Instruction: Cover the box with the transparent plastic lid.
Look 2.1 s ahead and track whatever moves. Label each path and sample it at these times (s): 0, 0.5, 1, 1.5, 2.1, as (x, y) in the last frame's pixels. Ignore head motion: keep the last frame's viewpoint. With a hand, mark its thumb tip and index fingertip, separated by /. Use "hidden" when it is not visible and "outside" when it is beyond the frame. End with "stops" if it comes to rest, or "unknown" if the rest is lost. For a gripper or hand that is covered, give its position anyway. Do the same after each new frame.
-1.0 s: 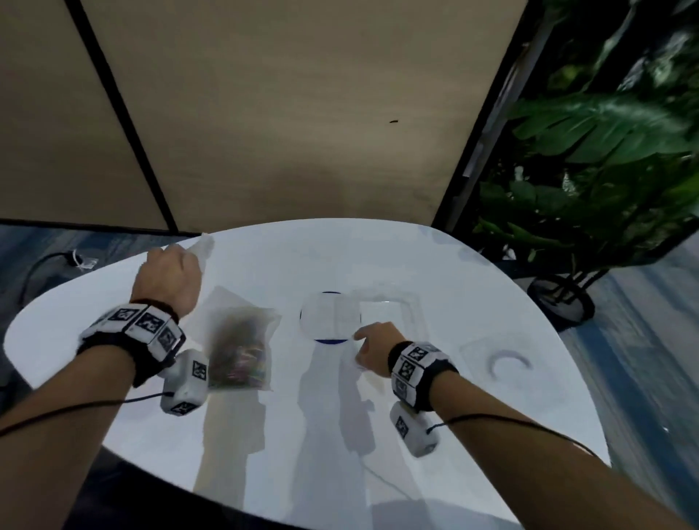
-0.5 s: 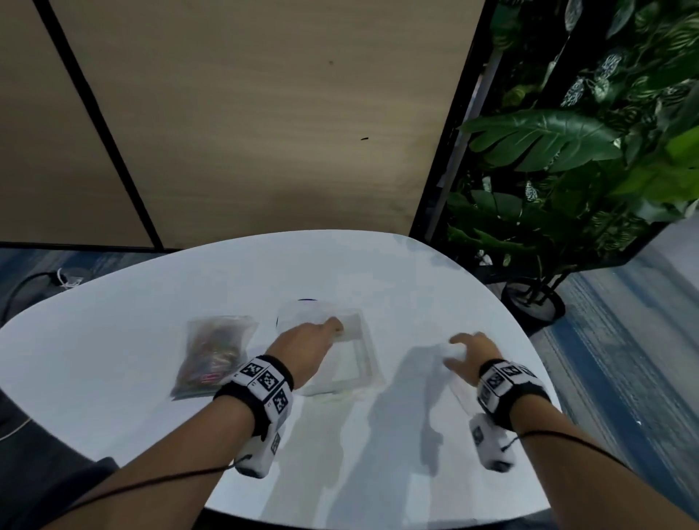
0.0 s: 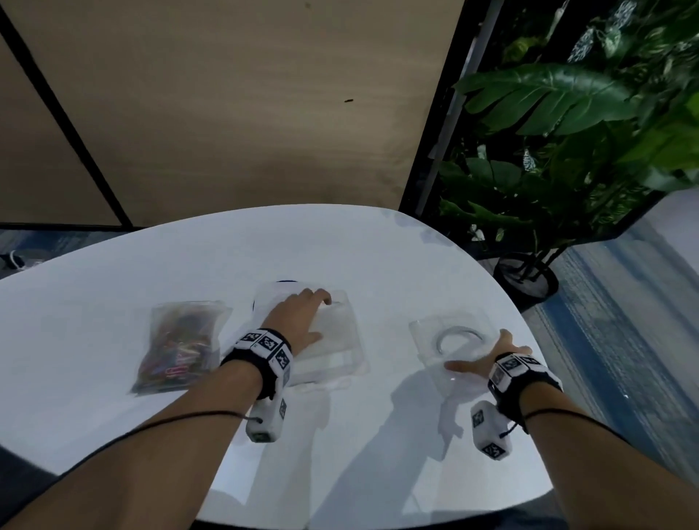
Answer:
transparent plastic lid with handle: (457, 344) (369, 265) (308, 328) (314, 341) (295, 345)
clear plastic box: (317, 339) (314, 336) (296, 348) (304, 353) (297, 358)
left hand: (321, 333)/(328, 305) (278, 294)/(280, 284) (285, 338)/(261, 336) (289, 340)/(263, 320) (279, 346)/(250, 359)
right hand: (444, 365)/(496, 340) (404, 256)/(405, 235) (318, 294)/(311, 287) (344, 310)/(357, 296) (342, 326)/(349, 335)

